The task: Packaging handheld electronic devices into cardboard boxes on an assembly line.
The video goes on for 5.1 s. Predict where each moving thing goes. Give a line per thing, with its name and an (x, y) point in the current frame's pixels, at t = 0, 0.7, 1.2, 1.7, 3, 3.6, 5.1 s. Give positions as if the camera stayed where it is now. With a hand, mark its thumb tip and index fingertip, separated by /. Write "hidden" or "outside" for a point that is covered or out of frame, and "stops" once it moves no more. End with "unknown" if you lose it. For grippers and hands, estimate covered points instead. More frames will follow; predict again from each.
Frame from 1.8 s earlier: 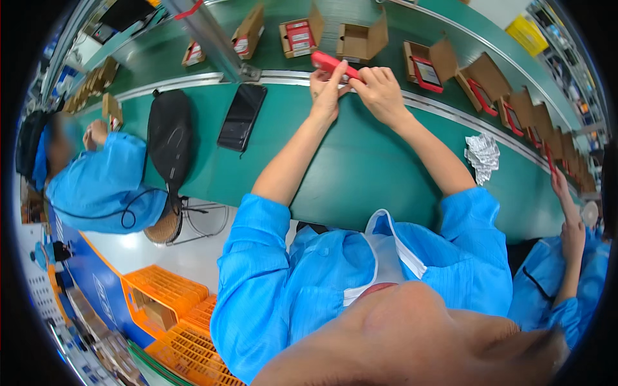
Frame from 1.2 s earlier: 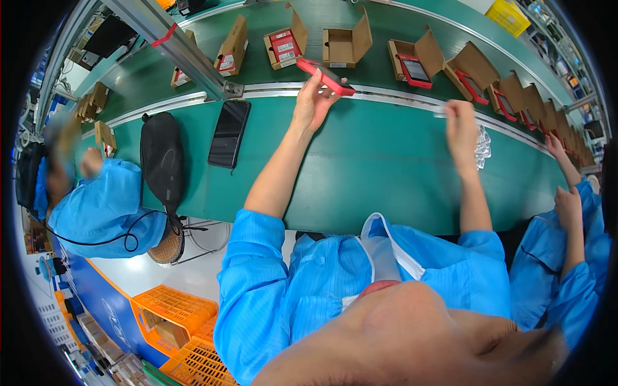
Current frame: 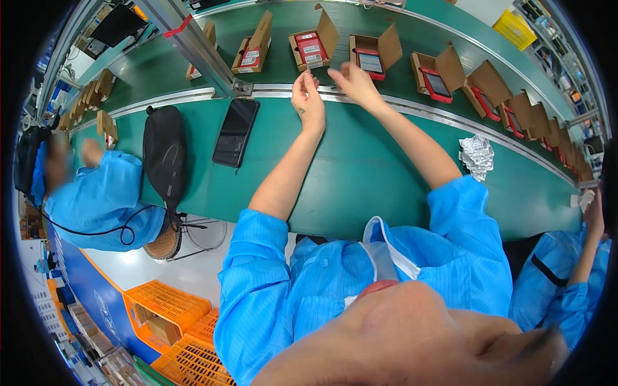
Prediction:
red handheld device: (311, 48) (321, 95) (309, 76) (315, 79) (335, 77) (353, 65) (375, 68)
red handheld device: (249, 58) (249, 58) (249, 58) (249, 58) (249, 58) (249, 58) (282, 74)
small cardboard box: (314, 45) (301, 65) (366, 57) stops
small cardboard box: (253, 50) (253, 50) (253, 50) (253, 50) (253, 50) (253, 50) (317, 51)
small white label: hidden hidden hidden (334, 89) (471, 134) hidden hidden
left hand: (307, 75)/(311, 71) (299, 72)/(307, 64) (305, 70)/(312, 67) (314, 71)/(316, 75) (317, 72)/(337, 68) (310, 74)/(331, 70) (263, 78)/(276, 68)
right hand: (331, 70)/(339, 75) (332, 80)/(325, 65) (354, 59)/(355, 57) (338, 97)/(343, 87) (476, 133)/(481, 133) (360, 73)/(355, 76) (327, 63)/(330, 64)

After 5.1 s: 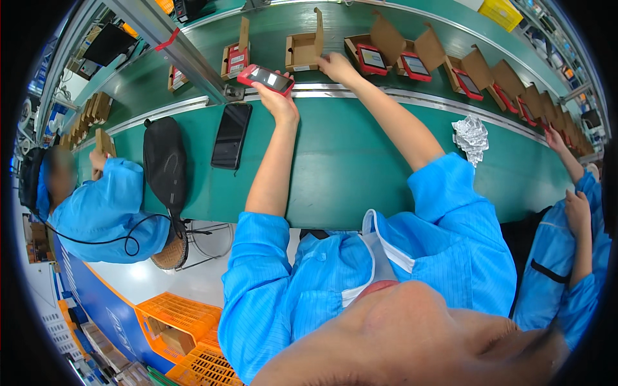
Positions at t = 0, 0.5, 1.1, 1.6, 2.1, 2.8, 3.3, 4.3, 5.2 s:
red handheld device: (267, 79) (278, 82) (276, 80) (272, 81) (268, 78) (295, 89) (320, 56) (343, 58) (343, 58)
red handheld device: (236, 62) (236, 62) (236, 62) (236, 62) (236, 62) (236, 62) (236, 62) hidden (277, 75)
small cardboard box: (237, 57) (237, 57) (237, 57) (237, 57) (237, 57) (237, 57) (237, 57) (240, 61) (298, 51)
small white label: hidden hidden hidden (305, 82) (322, 106) hidden hidden hidden hidden
left hand: (252, 84)/(265, 72) (285, 71)/(291, 72) (282, 73)/(287, 75) (277, 73)/(286, 74) (270, 71)/(285, 69) (290, 74)/(321, 64) (283, 75)/(293, 69) (258, 79)/(254, 70) (278, 69)/(279, 73)
right hand: (319, 60)/(323, 61) (321, 86)/(322, 77) (311, 80)/(312, 75) (311, 83)/(311, 77) (330, 111)/(332, 107) (374, 101)/(364, 101) (340, 60)/(335, 65) (279, 79)/(274, 65) (315, 81)/(312, 71)

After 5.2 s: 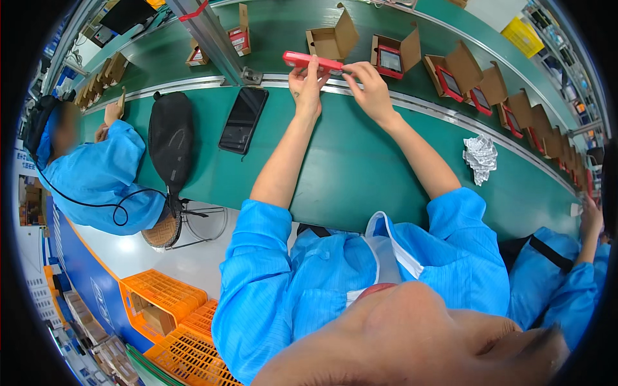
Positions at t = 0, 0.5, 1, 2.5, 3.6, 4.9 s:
red handheld device: (313, 63) (315, 66) (338, 71) (364, 51) stops
red handheld device: (238, 41) (238, 41) (238, 41) (238, 41) (302, 74) (284, 70)
small cardboard box: (240, 37) (240, 37) (240, 37) (240, 37) (291, 45) (313, 44)
small white label: hidden (335, 70) (358, 90) hidden hidden hidden
left hand: (312, 58)/(311, 63) (316, 60)/(305, 66) (335, 67)/(327, 72) (304, 54)/(299, 47) (297, 73)/(290, 65) (284, 66)/(290, 65)
right hand: (347, 78)/(347, 67) (343, 71)/(350, 69) (362, 99)/(368, 98) (350, 102)/(348, 103) (308, 69)/(306, 55) (334, 73)/(331, 69)

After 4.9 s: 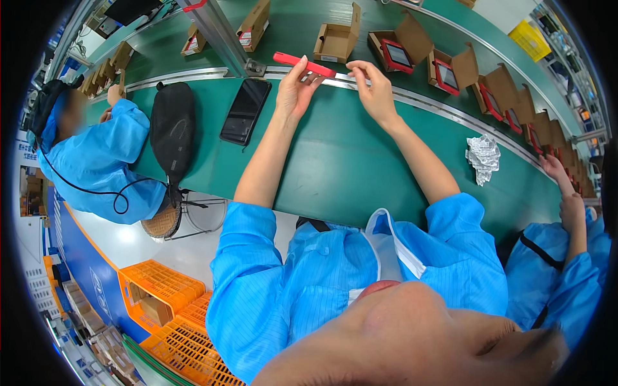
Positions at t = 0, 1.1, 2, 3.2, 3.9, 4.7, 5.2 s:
red handheld device: (304, 65) (294, 66) (306, 64) (361, 50) stops
red handheld device: (245, 38) (245, 38) (245, 38) (295, 54) (286, 79) (282, 61) (277, 62)
small cardboard box: (253, 29) (253, 29) (253, 29) (300, 51) (267, 58) (309, 40) (309, 40)
small white label: hidden (325, 73) (414, 107) hidden hidden hidden hidden
left hand: (301, 59)/(308, 58) (295, 60)/(292, 62) (294, 58)/(309, 59) (312, 67)/(313, 63) (278, 65)/(282, 58) (286, 58)/(288, 63) (285, 58)/(284, 63)
right hand: (356, 71)/(353, 66) (327, 76)/(333, 70) (426, 108)/(429, 104) (331, 79)/(336, 71) (294, 74)/(284, 57) (307, 74)/(309, 67) (297, 79)/(297, 75)

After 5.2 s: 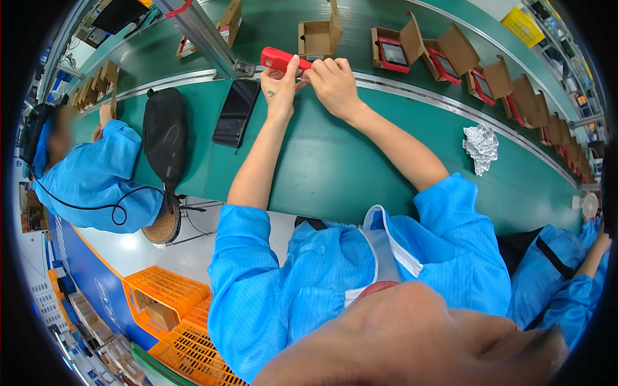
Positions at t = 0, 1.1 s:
red handheld device: (286, 62) (328, 44)
left hand: (294, 57)/(292, 62) (299, 70)/(294, 70)
right hand: (309, 81)/(310, 77) (479, 125)/(489, 123)

